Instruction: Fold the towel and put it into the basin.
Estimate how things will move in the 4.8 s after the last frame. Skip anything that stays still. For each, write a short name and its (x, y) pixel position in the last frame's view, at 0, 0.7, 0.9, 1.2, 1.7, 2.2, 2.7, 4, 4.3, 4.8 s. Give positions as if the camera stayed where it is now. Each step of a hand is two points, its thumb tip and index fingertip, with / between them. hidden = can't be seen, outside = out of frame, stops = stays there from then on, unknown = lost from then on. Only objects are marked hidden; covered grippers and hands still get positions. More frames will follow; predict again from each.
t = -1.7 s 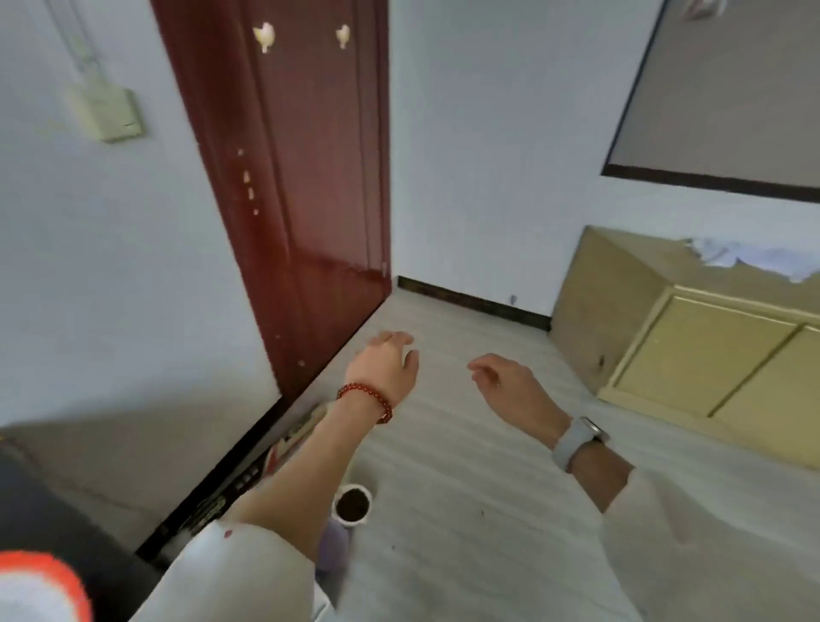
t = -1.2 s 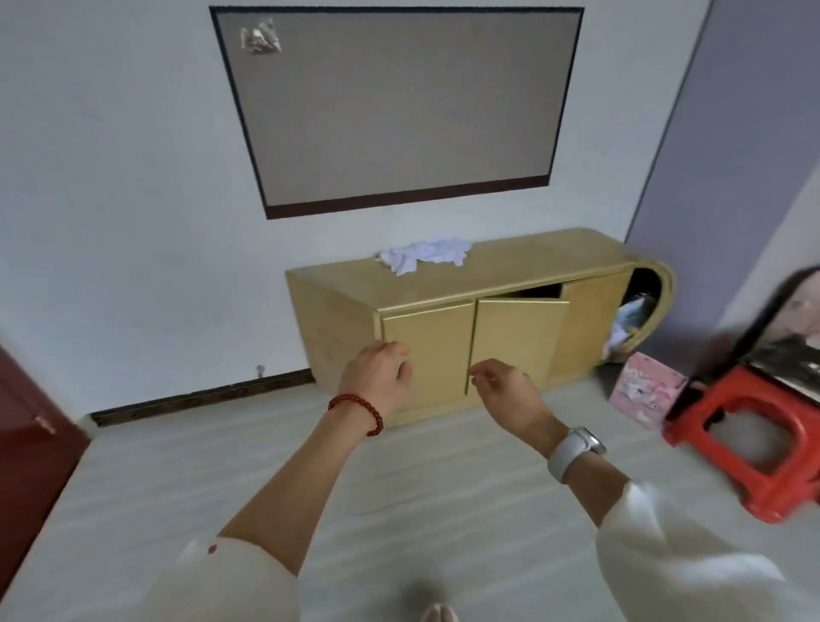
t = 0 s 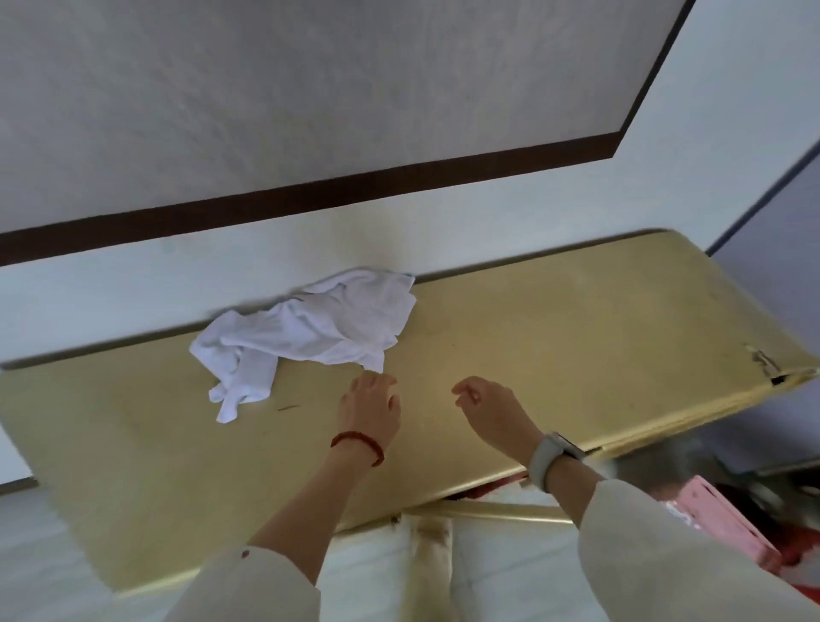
white towel with small logo: (372, 305) (375, 303) (381, 319) (392, 343) (408, 273) (529, 247) (569, 290) (552, 351) stops
left hand: (392, 389)/(391, 371) (392, 318)/(393, 318) (382, 332)/(389, 332) (384, 335)/(383, 345) (415, 187)/(417, 193) (496, 172)/(508, 170) (530, 290)/(528, 292) (494, 306)/(492, 308) (495, 304)/(492, 307) (545, 332)/(539, 320)
right hand: (464, 393)/(449, 390) (450, 316)/(436, 320) (449, 316)/(437, 322) (430, 353)/(412, 338) (428, 245)/(437, 251) (617, 202)/(600, 205) (666, 316)/(646, 303) (615, 310)/(610, 316) (612, 313)/(612, 316) (577, 337)/(567, 322)

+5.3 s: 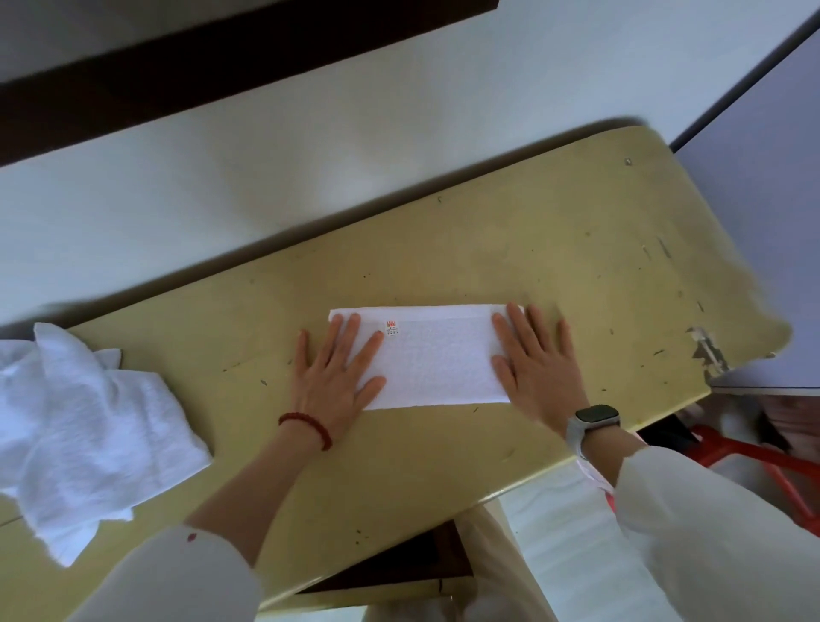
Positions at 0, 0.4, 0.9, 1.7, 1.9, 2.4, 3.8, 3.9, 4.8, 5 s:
white towel with small logo: (436, 355) (404, 364) (405, 366) (399, 360) (378, 328) (377, 325) (385, 331) stops
left hand: (378, 367)/(369, 331) (331, 318)/(316, 272) (321, 335)/(292, 320) (312, 315)/(301, 314) (291, 280)/(289, 278) (338, 367)/(343, 359) (363, 390)/(369, 395) (364, 391)/(371, 396) (317, 384)/(324, 361) (316, 369)/(334, 334)
right hand: (498, 347)/(503, 323) (477, 403)/(488, 392) (387, 283)/(387, 279) (372, 258)/(376, 264) (369, 218)/(357, 222) (423, 313)/(415, 314) (444, 343)/(441, 344) (444, 344)/(442, 344) (390, 353)/(367, 327) (387, 353)/(365, 327)

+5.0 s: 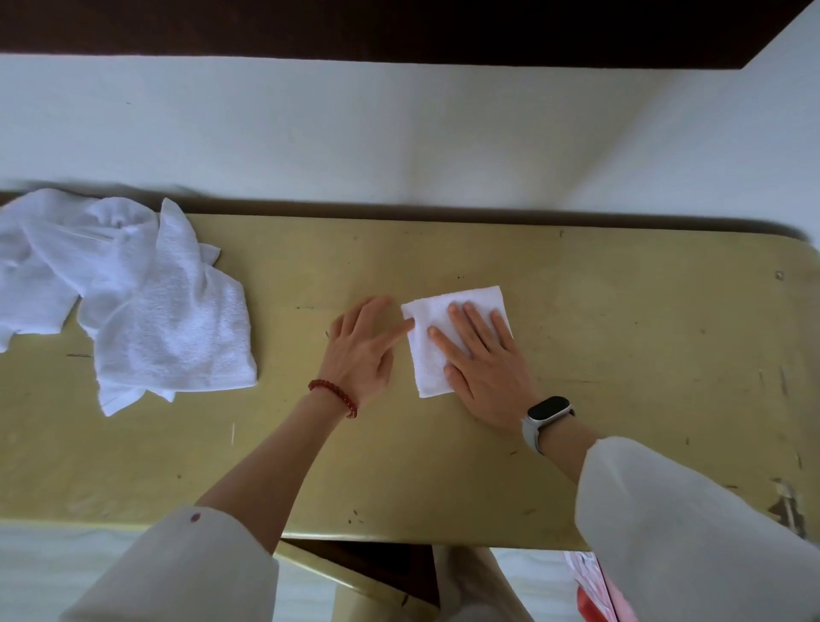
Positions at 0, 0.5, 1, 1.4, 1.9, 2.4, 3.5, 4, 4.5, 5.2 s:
white towel with small logo: (457, 340) (456, 340) (456, 340) (449, 340) (461, 341) (374, 311) hidden hidden hidden hidden
left hand: (380, 344)/(409, 320) (376, 325)/(387, 302) (414, 350)/(394, 315) (436, 365)/(409, 324) (422, 321)/(411, 283) (320, 311)/(317, 321) unknown
right hand: (450, 359)/(438, 325) (449, 357)/(436, 325) (469, 346)/(471, 309) (466, 334)/(469, 303) (495, 296)/(494, 290) (425, 279)/(432, 272) unknown

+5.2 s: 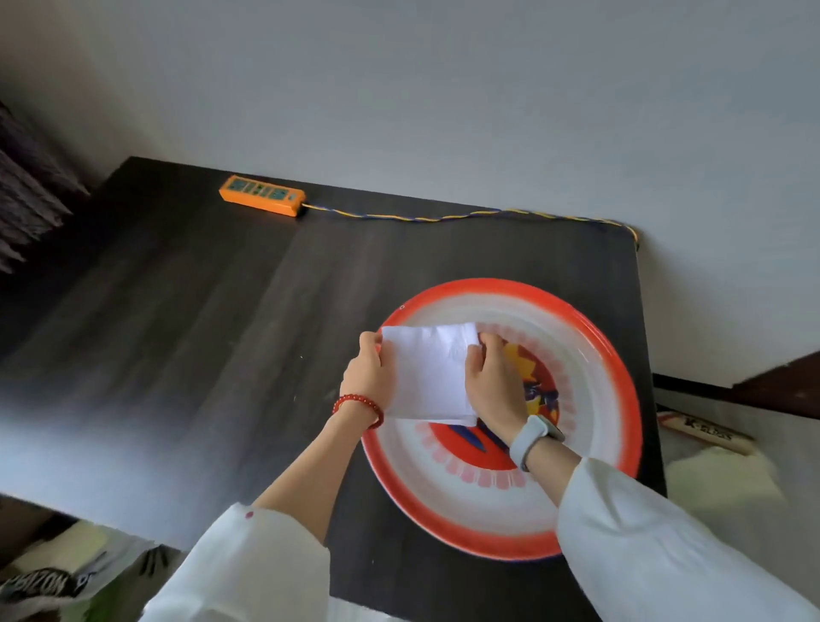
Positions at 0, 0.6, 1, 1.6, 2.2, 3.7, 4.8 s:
white towel with small logo: (429, 372) (425, 363) (420, 362) (427, 363) (559, 485) hidden hidden
left hand: (380, 354)/(380, 345) (394, 347)/(394, 345) (398, 353)/(392, 335) (421, 360)/(423, 323) outside unknown
right hand: (476, 342)/(475, 344) (473, 348)/(483, 342) (453, 366)/(448, 337) (456, 353)/(451, 337) outside unknown

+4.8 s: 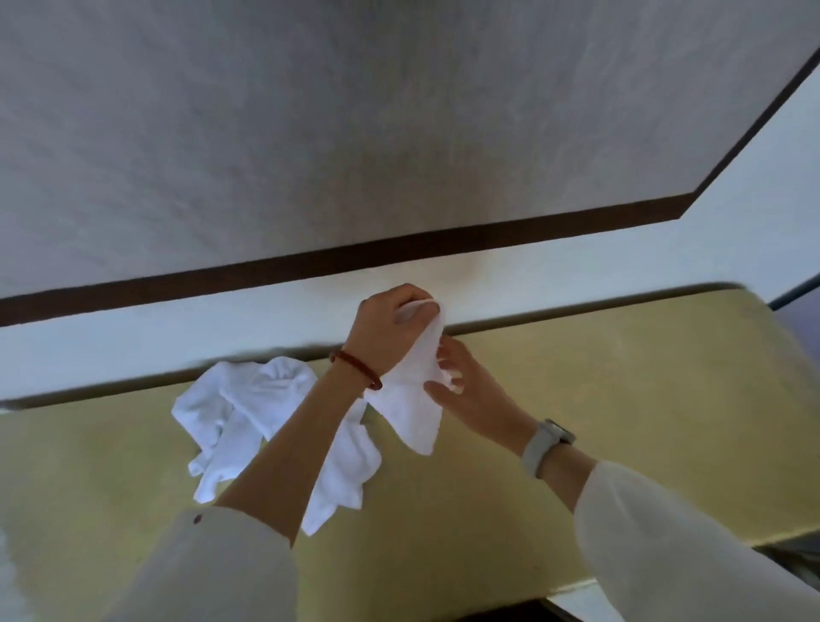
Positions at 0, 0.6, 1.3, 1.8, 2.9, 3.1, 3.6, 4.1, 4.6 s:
white towel: (413, 378) (564, 392) (563, 425) (559, 437) (542, 432) (543, 431) (542, 433) (525, 452) (524, 457)
left hand: (430, 302)/(434, 308) (546, 315)/(535, 319) (505, 469)/(510, 461) (476, 414)/(480, 411) (464, 402)/(459, 404) (488, 408)/(476, 392) (513, 451)/(492, 421) (455, 404)/(435, 379) (454, 414)/(436, 396)
right hand: (422, 379)/(425, 338) (637, 308)/(618, 308) (657, 469)/(631, 462) (613, 406)/(614, 416) (592, 395)/(587, 375) (567, 422)/(553, 401) (572, 422)/(562, 396) (585, 473)/(584, 480) (497, 382)/(493, 366)

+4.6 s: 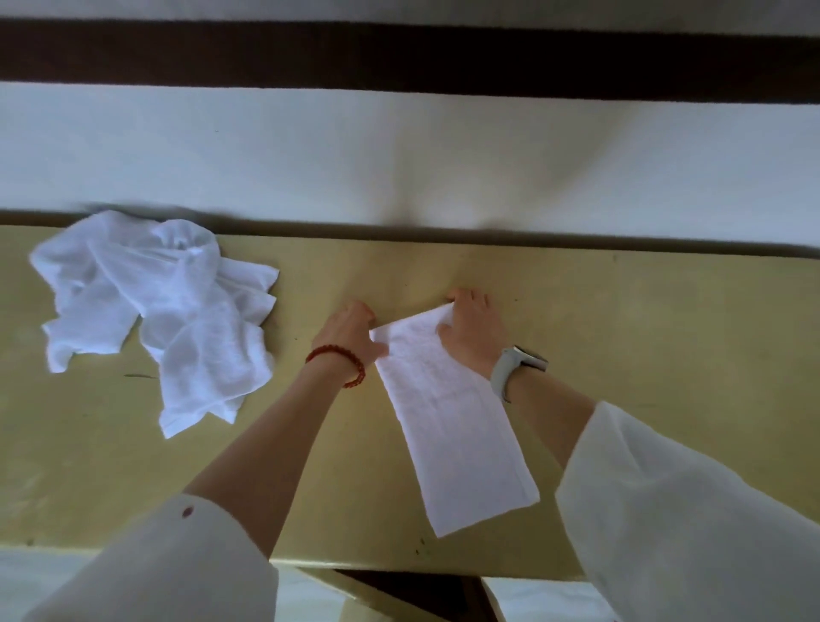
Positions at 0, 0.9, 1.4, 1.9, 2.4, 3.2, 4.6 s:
white towel: (451, 417) (441, 362) (444, 379) stops
left hand: (382, 345)/(369, 317) (380, 323)/(384, 325) (408, 422)/(415, 419) (404, 430)/(409, 430) (410, 433)/(407, 437) (372, 389)/(388, 372) (423, 392)/(411, 354)
right hand: (448, 317)/(452, 296) (480, 324)/(473, 322) (500, 408)/(495, 406) (500, 417)/(496, 421) (499, 415)/(497, 420) (435, 378)/(434, 343) (452, 377)/(461, 338)

